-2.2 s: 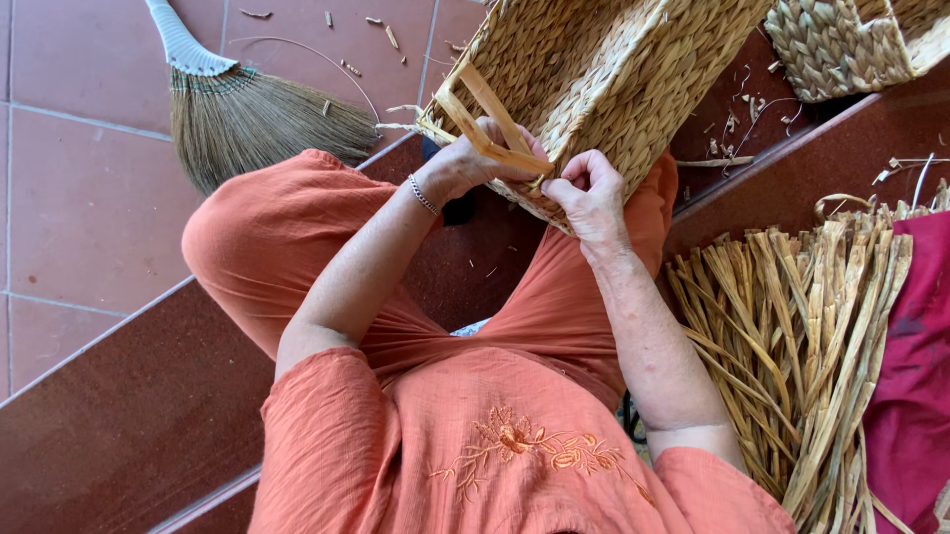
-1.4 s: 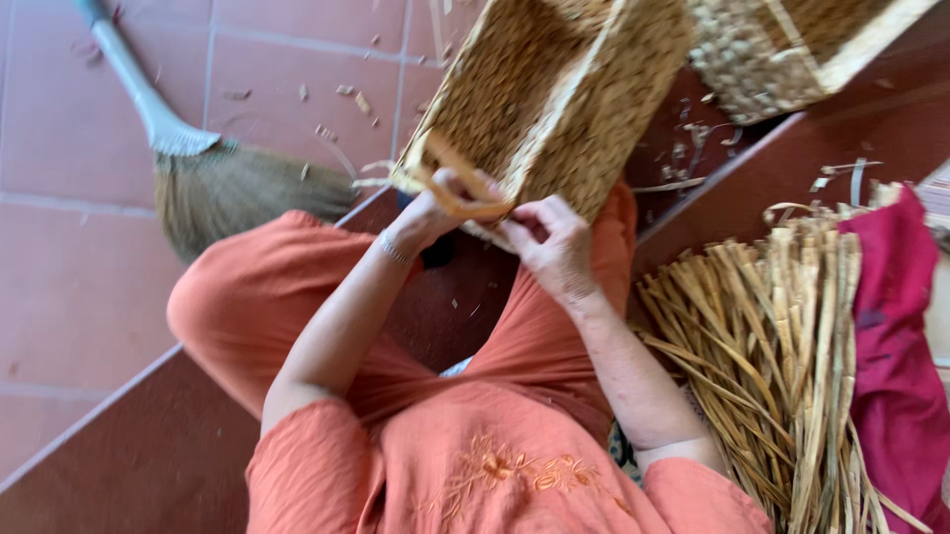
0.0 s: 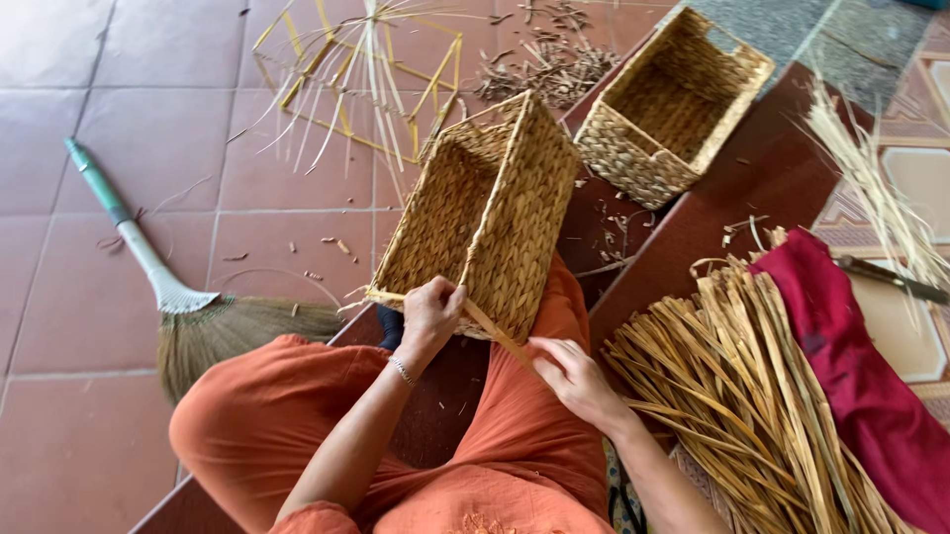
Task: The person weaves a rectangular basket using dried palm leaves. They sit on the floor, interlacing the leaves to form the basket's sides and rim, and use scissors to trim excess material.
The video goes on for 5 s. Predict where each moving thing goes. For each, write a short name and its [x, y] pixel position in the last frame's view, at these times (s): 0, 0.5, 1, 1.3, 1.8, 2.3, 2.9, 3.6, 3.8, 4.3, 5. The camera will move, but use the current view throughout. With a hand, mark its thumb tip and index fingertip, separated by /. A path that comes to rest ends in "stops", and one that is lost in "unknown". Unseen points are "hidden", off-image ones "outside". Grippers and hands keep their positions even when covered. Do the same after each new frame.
rectangular woven basket with unfinished rim: [478, 215] [462, 219] [465, 229] [471, 226] [484, 221] [432, 284] [448, 287] [451, 287] [447, 281] [444, 281] [438, 281]
dried palm leaf weaving strip: [494, 329] [467, 326] [465, 331] [422, 378] [435, 349] [510, 337] [438, 231] [436, 225] [477, 256] [520, 267] [533, 271]
left hand: [467, 286]/[456, 294] [456, 284]/[446, 295] [446, 310]/[441, 290] [458, 312]/[452, 295] [460, 290]/[458, 291] [486, 260]/[507, 261] [388, 214]/[402, 213] [365, 214]/[369, 189] [452, 255]/[456, 254] [520, 292]/[530, 288] [534, 285]/[524, 287]
right hand: [541, 366]/[534, 344] [472, 345]/[487, 355] [469, 366]/[484, 368] [421, 421]/[425, 396] [508, 342]/[528, 289] [543, 309]/[547, 276] [554, 305]/[554, 282] [544, 291]/[553, 277] [539, 291]/[552, 271] [529, 298]/[546, 275] [535, 300]/[546, 282]

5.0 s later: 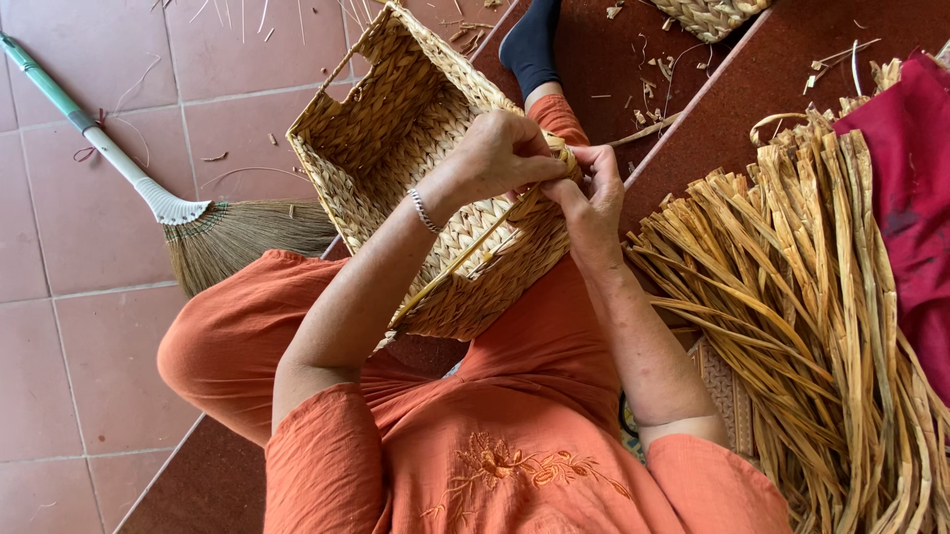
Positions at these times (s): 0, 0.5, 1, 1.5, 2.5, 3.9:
dried palm leaf weaving strip: [551, 145] [524, 144] [505, 154] [501, 160] [486, 166] [477, 72]
left hand: [554, 165]/[541, 167] [523, 200]/[533, 182] [525, 191]/[526, 181] [520, 205]/[519, 196] [480, 184]/[482, 145] [523, 180]/[516, 157]
right hand: [555, 184]/[569, 157] [562, 180]/[579, 158] [552, 184]/[566, 159] [540, 200]/[565, 156] [566, 184]/[566, 178] [553, 194]/[556, 177]

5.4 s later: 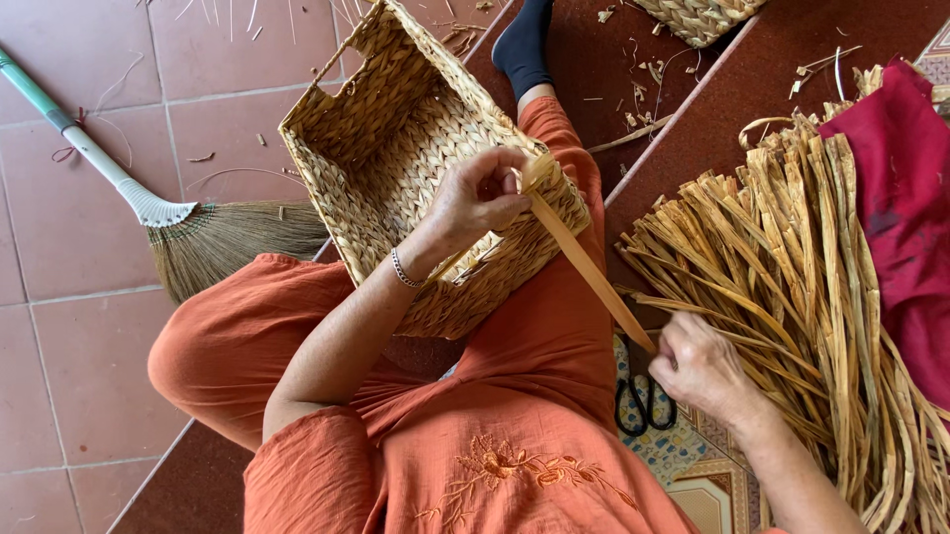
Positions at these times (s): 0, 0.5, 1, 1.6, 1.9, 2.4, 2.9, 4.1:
dried palm leaf weaving strip: [589, 270] [576, 234] [570, 230] [488, 196] [418, 104] [417, 108] [453, 126] [511, 129]
left hand: [524, 201]/[530, 165] [526, 194]/[516, 178] [528, 191]/[517, 188] [475, 135]/[486, 145] [393, 75]/[401, 81] [352, 97]/[343, 74] [485, 158]/[496, 155] [506, 193]/[510, 162]
right hand: [670, 355]/[671, 354] [580, 248]/[582, 221] [573, 240]/[583, 270] [542, 182]/[542, 159] [531, 194]/[549, 165] [542, 195]/[553, 169] [536, 191]/[547, 187] [551, 238]/[560, 246]

